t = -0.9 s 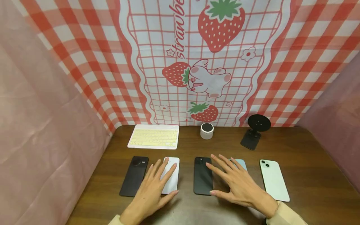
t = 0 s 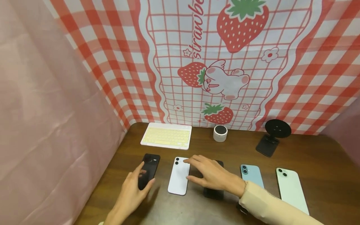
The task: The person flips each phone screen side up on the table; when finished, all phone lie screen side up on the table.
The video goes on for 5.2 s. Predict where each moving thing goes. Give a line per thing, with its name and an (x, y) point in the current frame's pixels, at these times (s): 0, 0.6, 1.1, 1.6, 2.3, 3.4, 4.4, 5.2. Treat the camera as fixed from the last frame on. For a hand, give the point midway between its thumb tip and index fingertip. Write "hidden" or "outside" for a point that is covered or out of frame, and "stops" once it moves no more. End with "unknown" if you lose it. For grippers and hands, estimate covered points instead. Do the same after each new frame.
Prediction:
left hand: (149, 170) (146, 178) (149, 180) (151, 182) (151, 181) (149, 177) (145, 175) (138, 172)
right hand: (185, 169) (164, 162) (158, 158) (156, 158) (155, 160) (159, 154) (153, 160) (153, 160)

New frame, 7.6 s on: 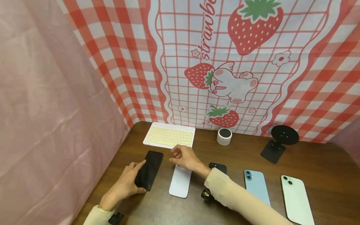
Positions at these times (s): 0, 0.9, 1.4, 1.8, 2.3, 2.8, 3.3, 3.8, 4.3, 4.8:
left hand: (147, 175) (185, 184) (189, 188) (189, 186) (190, 186) (189, 185) (189, 185) (188, 184) (187, 182) (186, 181)
right hand: (171, 156) (189, 162) (189, 163) (188, 164) (187, 165) (187, 164) (188, 163) (190, 160) (190, 161) (188, 166)

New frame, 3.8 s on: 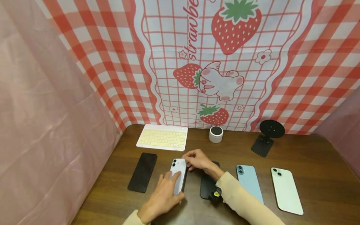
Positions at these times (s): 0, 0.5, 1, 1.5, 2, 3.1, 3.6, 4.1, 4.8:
left hand: (181, 182) (180, 180) (180, 180) (177, 179) (170, 178) (166, 183) (166, 186) (165, 185) (170, 182)
right hand: (183, 159) (183, 160) (181, 165) (181, 165) (179, 165) (180, 165) (179, 165) (180, 165) (188, 164)

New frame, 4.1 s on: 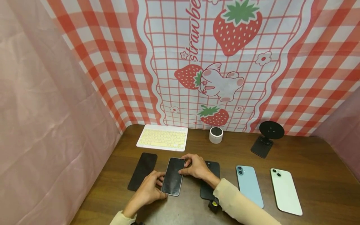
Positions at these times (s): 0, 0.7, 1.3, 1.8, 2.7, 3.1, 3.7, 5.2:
left hand: (166, 185) (171, 181) (192, 183) (207, 191) (219, 192) stops
right hand: (180, 165) (188, 164) (205, 164) (210, 165) (214, 166) stops

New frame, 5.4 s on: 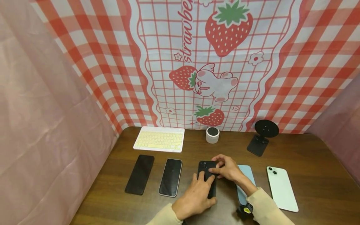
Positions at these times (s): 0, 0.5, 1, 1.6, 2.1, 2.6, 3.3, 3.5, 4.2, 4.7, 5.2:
left hand: (215, 188) (213, 184) (211, 182) (211, 182) (206, 177) (198, 175) (195, 180) (197, 184) stops
right hand: (210, 165) (210, 161) (211, 162) (206, 166) (208, 166) (206, 166) (206, 168) (206, 169) stops

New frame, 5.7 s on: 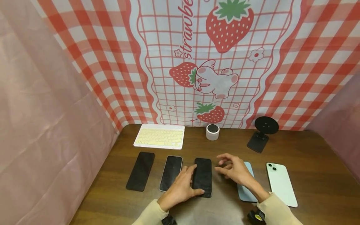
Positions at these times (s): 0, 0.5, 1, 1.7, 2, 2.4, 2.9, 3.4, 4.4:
left hand: (200, 178) (213, 175) (237, 186) (257, 199) (257, 200) (254, 196) (253, 193) (253, 192) (255, 189)
right hand: (216, 163) (235, 165) (243, 167) stops

